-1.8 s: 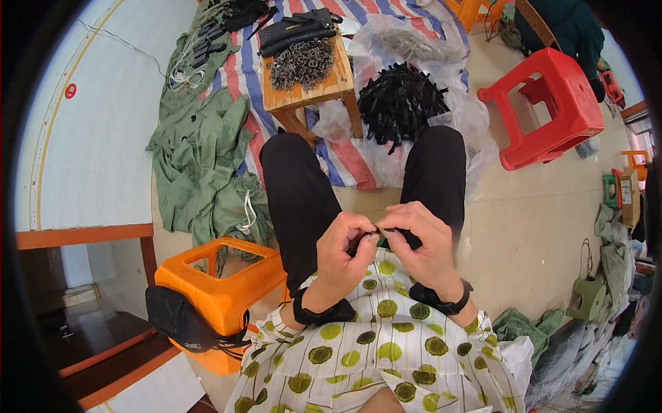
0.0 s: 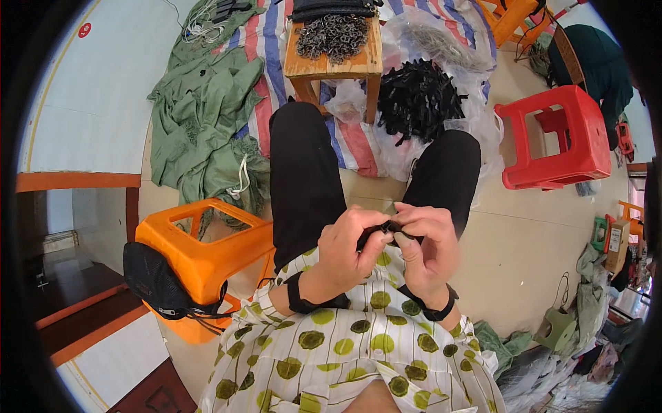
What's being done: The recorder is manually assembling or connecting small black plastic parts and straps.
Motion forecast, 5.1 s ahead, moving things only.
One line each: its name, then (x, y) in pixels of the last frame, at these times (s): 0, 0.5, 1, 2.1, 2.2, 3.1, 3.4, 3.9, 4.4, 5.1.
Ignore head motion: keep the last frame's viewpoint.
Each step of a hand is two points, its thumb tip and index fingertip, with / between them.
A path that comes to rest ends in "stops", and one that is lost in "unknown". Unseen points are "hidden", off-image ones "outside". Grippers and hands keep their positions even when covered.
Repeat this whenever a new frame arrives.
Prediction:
black strap with metal buckle: (389, 227) (396, 226) (397, 238) (392, 244) (392, 240) (379, 232) (378, 234) (382, 232) (397, 225) (377, 230)
left hand: (387, 230)/(379, 220) (393, 229)/(386, 223) (392, 237)/(386, 235) (392, 248)/(382, 247) (392, 245)/(382, 242) (373, 242)/(370, 234) (373, 241)/(368, 236) (379, 237)/(369, 232) (390, 232)/(392, 215) (338, 178)/(341, 172)
right hand: (401, 234)/(408, 228) (401, 229)/(409, 225) (405, 242)/(410, 236) (406, 250)/(409, 238) (408, 238)/(410, 227) (403, 217)/(400, 213) (402, 224)/(401, 219) (399, 228)/(400, 219) (414, 222)/(417, 210) (437, 189)/(432, 185)

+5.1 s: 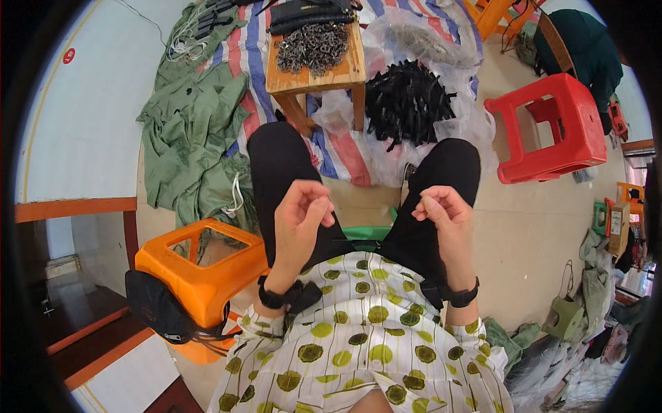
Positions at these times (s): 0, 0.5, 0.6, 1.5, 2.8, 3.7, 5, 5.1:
black strap with metal buckle: (370, 246) (376, 252) (373, 244) (387, 235) (381, 199) (397, 225) (394, 211) (392, 210)
left hand: (327, 197)/(330, 190) (375, 248)/(379, 243) (371, 244)/(376, 237) (387, 247)/(389, 216) (356, 217)/(365, 214) (388, 237)/(392, 243) (388, 229)/(390, 224) (387, 228)/(388, 222)
right hand: (430, 199)/(425, 195) (439, 198)/(435, 194) (440, 200)/(436, 196) (404, 217)/(398, 211) (383, 235)/(386, 227) (409, 207)/(397, 215) (408, 223)/(403, 217) (406, 225)/(401, 219)

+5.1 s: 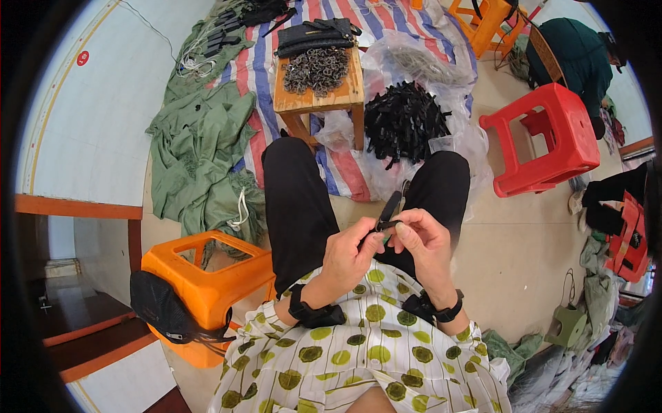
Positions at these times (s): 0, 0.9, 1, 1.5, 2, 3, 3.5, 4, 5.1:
black strap with metal buckle: (386, 217) (388, 224) (387, 225) (393, 226) (405, 222) (395, 227) (399, 245) (392, 234) (349, 186)
left hand: (382, 233)/(382, 229) (383, 235)/(389, 220) (380, 235)/(387, 219) (377, 230)/(392, 215) (390, 233)/(393, 210) (381, 243)/(377, 236) (390, 253)/(387, 248) (381, 247)/(388, 251) (346, 195)/(350, 193)
right hand: (398, 228)/(394, 223) (397, 231)/(394, 231) (390, 237)/(388, 238) (387, 236)/(382, 232) (391, 225)/(388, 227) (388, 245)/(397, 227) (402, 238)/(399, 239) (443, 207)/(431, 217) (407, 178)/(397, 179)

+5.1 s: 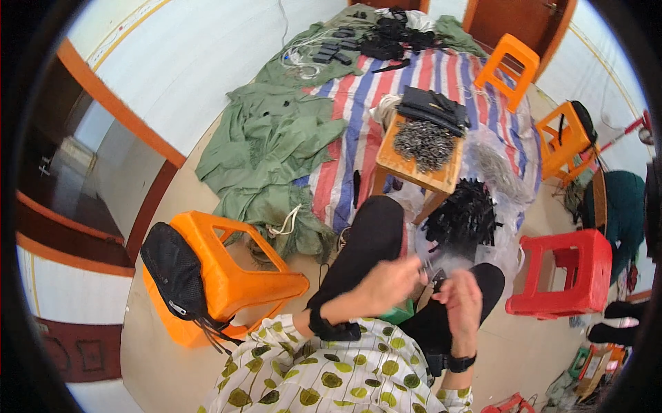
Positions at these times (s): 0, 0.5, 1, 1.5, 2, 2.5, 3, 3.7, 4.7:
black strap with metal buckle: (426, 271) (343, 183) (348, 182) (352, 182) stops
short black strap: hidden hidden (459, 239) (469, 229) (451, 275) (399, 253) (393, 245) (391, 245) (419, 302)
small metal buckle: hidden hidden hidden hidden hidden hidden (424, 170) (428, 166) (431, 305)
left hand: (415, 273)/(417, 272) (343, 197)/(346, 196) (351, 214)/(353, 217) (349, 197)/(352, 193) (431, 286)/(448, 272) (393, 266)/(406, 269) (390, 257)/(402, 260) (387, 257)/(400, 263) (406, 311)/(423, 292)
right hand: (461, 278)/(452, 275) (512, 257)/(508, 254) (460, 231)/(458, 235) (475, 231)/(468, 235) (459, 277)/(449, 300) (430, 182)/(430, 177) (421, 177)/(426, 174) (431, 171)/(433, 167) (440, 306)/(428, 303)

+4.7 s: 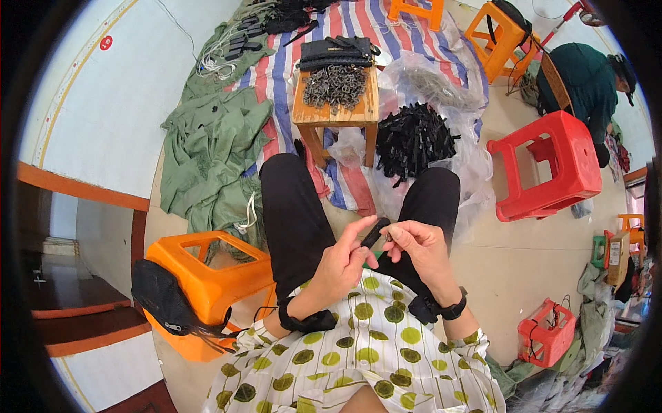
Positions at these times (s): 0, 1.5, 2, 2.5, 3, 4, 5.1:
short black strap: (373, 234) (370, 252) (366, 254) (369, 247) (371, 260) (364, 268) (366, 242)
small metal buckle: (386, 233) (376, 249) (368, 253) (371, 247) (372, 260) (362, 257) (379, 236)
left hand: (363, 248)/(374, 223) (376, 256)/(372, 243) (378, 255)/(367, 249) (372, 253)/(367, 245) (384, 262)/(372, 255) (359, 250)/(368, 253) (376, 241)/(371, 230)
right hand: (395, 231)/(383, 232) (381, 242)/(374, 243) (382, 243)/(384, 251) (388, 232)/(387, 242) (388, 246)/(395, 267) (377, 244)/(370, 239) (386, 220)/(380, 220)

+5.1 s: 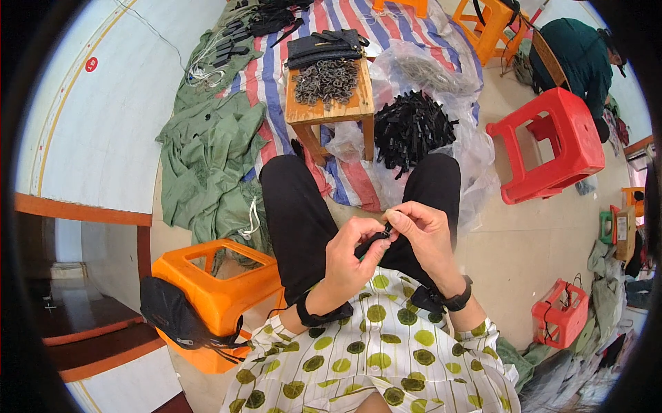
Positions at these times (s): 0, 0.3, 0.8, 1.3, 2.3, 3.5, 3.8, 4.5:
left hand: (384, 239)/(377, 227) (380, 244)/(375, 236) (370, 240)/(364, 236) (375, 245)/(370, 234) (378, 239)/(370, 231) (359, 228)/(366, 232) (361, 229)/(375, 229) (362, 236)/(366, 243)
right hand: (392, 216)/(386, 217) (393, 219)/(385, 220) (387, 222)/(380, 222) (389, 225)/(384, 225) (388, 220)/(385, 225) (376, 234)/(378, 229) (378, 233)/(379, 226) (377, 233)/(373, 231)

